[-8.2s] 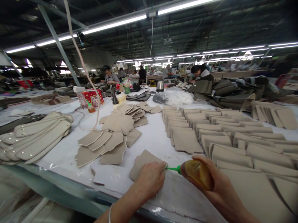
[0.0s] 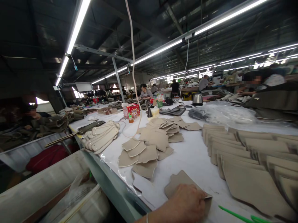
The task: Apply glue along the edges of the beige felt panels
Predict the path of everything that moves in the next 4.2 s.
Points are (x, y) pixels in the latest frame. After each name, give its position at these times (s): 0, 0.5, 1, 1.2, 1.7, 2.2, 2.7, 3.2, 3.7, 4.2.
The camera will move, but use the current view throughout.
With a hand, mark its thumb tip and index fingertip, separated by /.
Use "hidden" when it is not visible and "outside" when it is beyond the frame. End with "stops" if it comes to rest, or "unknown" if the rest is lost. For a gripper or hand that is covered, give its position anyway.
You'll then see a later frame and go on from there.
left hand: (202, 203)/(207, 205) (200, 201)/(211, 198) (201, 201)/(214, 205) (200, 201)/(215, 202) (202, 204)/(212, 201) (202, 205)/(212, 200) (203, 205)/(213, 200) (203, 203)/(212, 199) (204, 203)/(212, 197) (203, 203)/(210, 197)

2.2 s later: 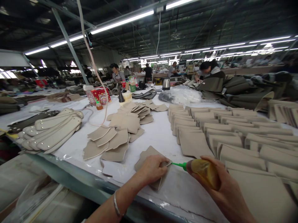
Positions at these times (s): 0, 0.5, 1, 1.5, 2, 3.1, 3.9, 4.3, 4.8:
amber glue bottle with green nozzle: (202, 172) (202, 176) (201, 176) (197, 184) (196, 187) (199, 189) (200, 178) (201, 175) (203, 168)
right hand: (196, 173)/(202, 160) (198, 175)/(202, 162) (197, 178)/(201, 165) (195, 185)/(197, 169) (196, 187)/(197, 170) (199, 191)/(199, 171) (198, 182)/(199, 165) (198, 175)/(201, 160) (199, 170)/(203, 158)

